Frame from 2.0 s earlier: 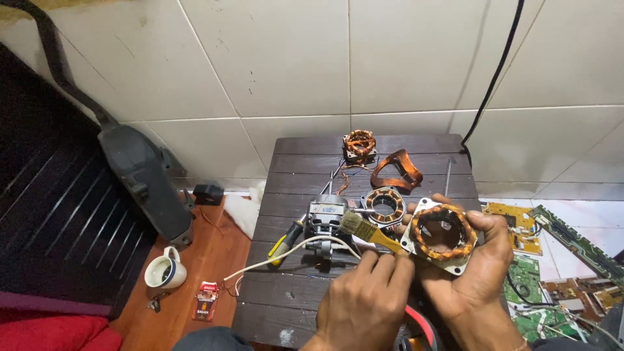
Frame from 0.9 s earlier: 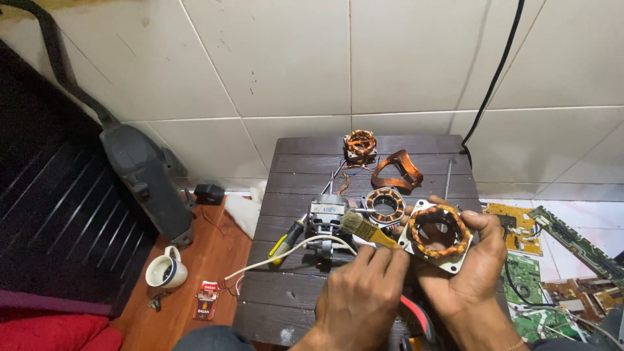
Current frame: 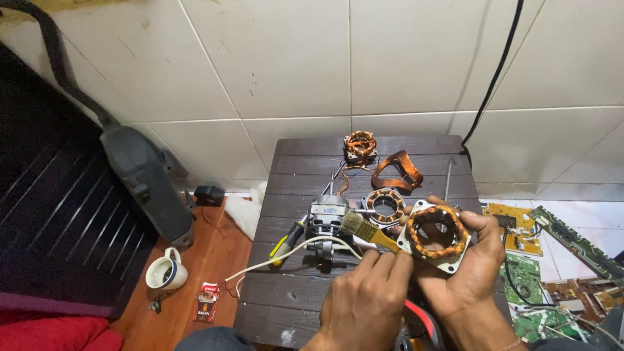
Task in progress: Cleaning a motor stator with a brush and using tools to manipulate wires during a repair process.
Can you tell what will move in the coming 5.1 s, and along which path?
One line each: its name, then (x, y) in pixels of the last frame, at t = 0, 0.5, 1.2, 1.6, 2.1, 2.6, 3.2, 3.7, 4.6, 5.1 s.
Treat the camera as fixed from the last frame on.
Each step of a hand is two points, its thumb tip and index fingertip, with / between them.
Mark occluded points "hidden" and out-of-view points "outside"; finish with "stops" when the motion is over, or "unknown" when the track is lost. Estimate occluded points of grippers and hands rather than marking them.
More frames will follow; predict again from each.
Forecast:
square motor stator with copper windings: (436, 236) (431, 238) (434, 237) (434, 237) (448, 232) (440, 234) (438, 237) stops
red-handled pliers: (418, 314) (419, 312) (420, 319) (397, 295) (400, 322) (424, 322) (420, 320) stops
left hand: (387, 281)/(398, 277) (381, 279)/(399, 278) (399, 269)/(401, 279) (362, 278)/(378, 262) (401, 264)/(396, 272) (405, 269)/(408, 279) (401, 271)/(402, 283) (400, 278)/(402, 285) (394, 276)/(401, 282) (393, 280)/(398, 280)
right hand: (464, 215)/(430, 199) (460, 216)/(425, 202) (462, 215)/(430, 205) (462, 215)/(428, 203) (479, 212)/(442, 196) (473, 216)/(438, 199) (471, 219)/(438, 202) (469, 220)/(434, 204) stops

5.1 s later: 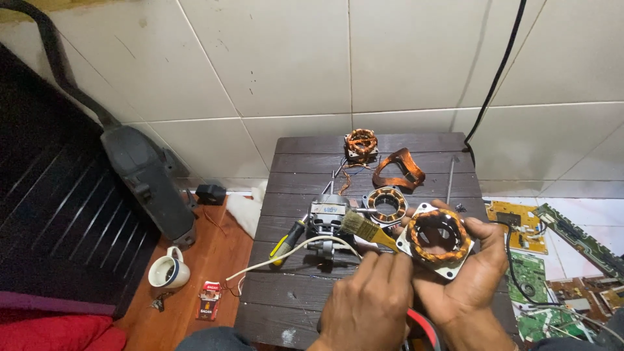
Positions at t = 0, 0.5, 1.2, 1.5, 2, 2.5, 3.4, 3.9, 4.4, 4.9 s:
square motor stator with copper windings: (437, 240) (436, 239) (436, 241) (438, 240) (438, 240) (438, 240) (431, 241) (432, 243) (449, 235) (435, 241)
red-handled pliers: (417, 321) (417, 320) (416, 316) (420, 320) (419, 319) (424, 328) (427, 330) (431, 334) (415, 334) (421, 331)
left hand: (393, 281)/(399, 281) (389, 276)/(397, 282) (387, 277)/(396, 277) (393, 276)/(400, 285) (392, 280)/(398, 282) (400, 280)/(407, 287) (396, 274)/(404, 286) (405, 272)/(412, 286) (413, 269)/(407, 288) (396, 271)/(403, 289)
right hand: (468, 219)/(435, 204) (469, 219)/(433, 203) (468, 222)/(435, 207) (473, 219)/(438, 205) (471, 220)/(437, 205) (471, 220)/(435, 205) (464, 224)/(439, 213) (467, 222)/(431, 207) (485, 217)/(451, 204) (472, 221)/(435, 205)

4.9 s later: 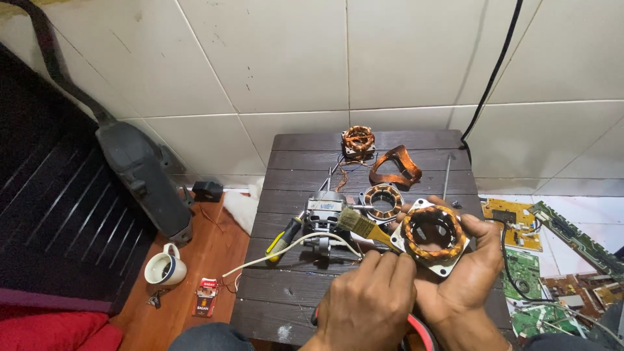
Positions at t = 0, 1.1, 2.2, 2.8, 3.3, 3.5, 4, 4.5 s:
red-handled pliers: (416, 326) (411, 323) (405, 316) (408, 317) (408, 317) (407, 317) (404, 312) (397, 319)
left hand: (391, 267)/(398, 285) (388, 262)/(393, 280) (379, 265)/(389, 268) (382, 264)/(390, 275) (381, 268)/(391, 273) (382, 271)/(391, 276) (380, 265)/(384, 270) (388, 268)/(382, 276)
right hand: (467, 217)/(431, 202) (466, 216)/(429, 202) (462, 217)/(427, 203) (464, 218)/(444, 213) (465, 217)/(432, 204) (463, 217)/(430, 203) (464, 219)/(428, 203) (476, 212)/(470, 217)

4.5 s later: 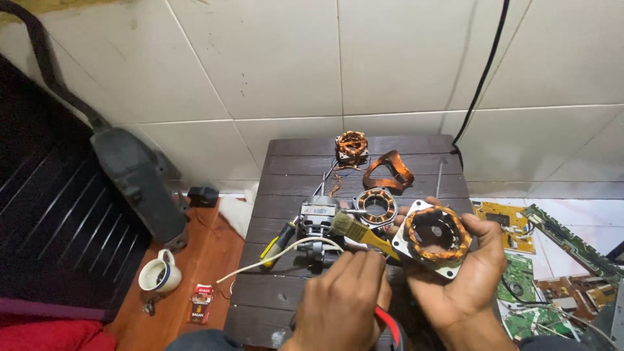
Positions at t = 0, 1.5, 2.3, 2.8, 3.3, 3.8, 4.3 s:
square motor stator with copper windings: (433, 238) (423, 242) (423, 243) (420, 243) stops
red-handled pliers: (388, 323) (347, 276) (344, 275) (342, 272) (377, 309) (379, 309) (382, 315)
left hand: (380, 272)/(374, 281) (396, 266)/(385, 268) (394, 263)/(381, 269) (388, 262)/(377, 267) (384, 269)/(377, 269) (378, 274)/(373, 271) (378, 275)/(374, 277)
right hand: (465, 216)/(459, 221) (456, 222)/(421, 208) (456, 222)/(420, 208) (454, 224)/(418, 208) (451, 223)/(417, 207) stops

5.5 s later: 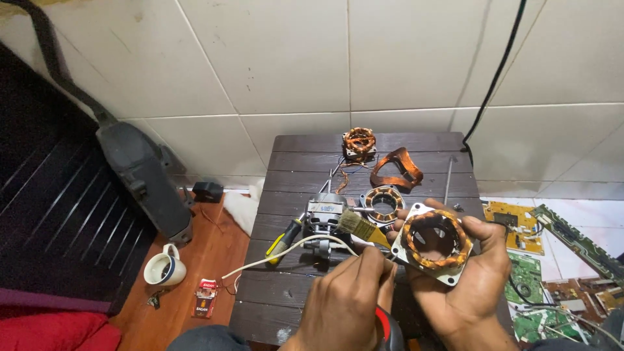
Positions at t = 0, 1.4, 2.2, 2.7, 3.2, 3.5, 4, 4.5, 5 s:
red-handled pliers: (384, 322) (391, 324) (398, 325) (388, 327) (393, 329) (391, 327) (397, 330) (397, 330) (402, 336)
left hand: (390, 269)/(382, 280) (388, 273)/(384, 282) (384, 282)/(384, 281) (391, 269)/(380, 284) (388, 271)/(381, 284) (382, 266)/(377, 285) (382, 266)/(381, 283) (383, 272)/(380, 285) (397, 275)/(390, 291)
right hand: (468, 218)/(427, 203) (462, 221)/(426, 208) (465, 220)/(426, 207) (465, 218)/(425, 206) (464, 222)/(425, 207) (462, 224)/(423, 208) (461, 224)/(425, 208) stops

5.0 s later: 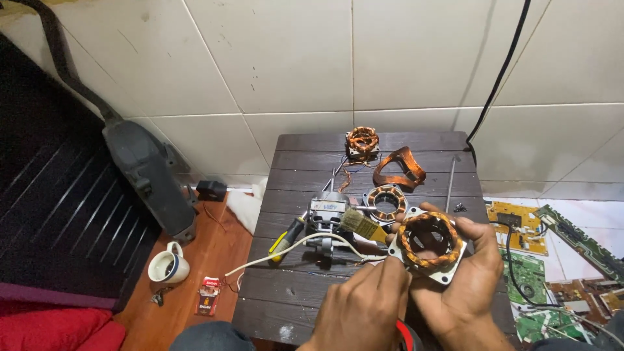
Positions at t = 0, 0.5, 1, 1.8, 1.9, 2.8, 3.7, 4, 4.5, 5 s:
red-handled pliers: (404, 331) (403, 332) (376, 305) (408, 337) (413, 340) (414, 339) (407, 329) (405, 330) (405, 333) (400, 331)
left hand: (399, 271)/(393, 287) (402, 275)/(393, 287) (389, 274)/(378, 269) (406, 291)/(405, 293) (411, 285)/(405, 298) (396, 299)/(403, 290) (413, 286)/(402, 280) (417, 288)/(404, 283) (417, 300)/(417, 278) (418, 301)/(407, 291)

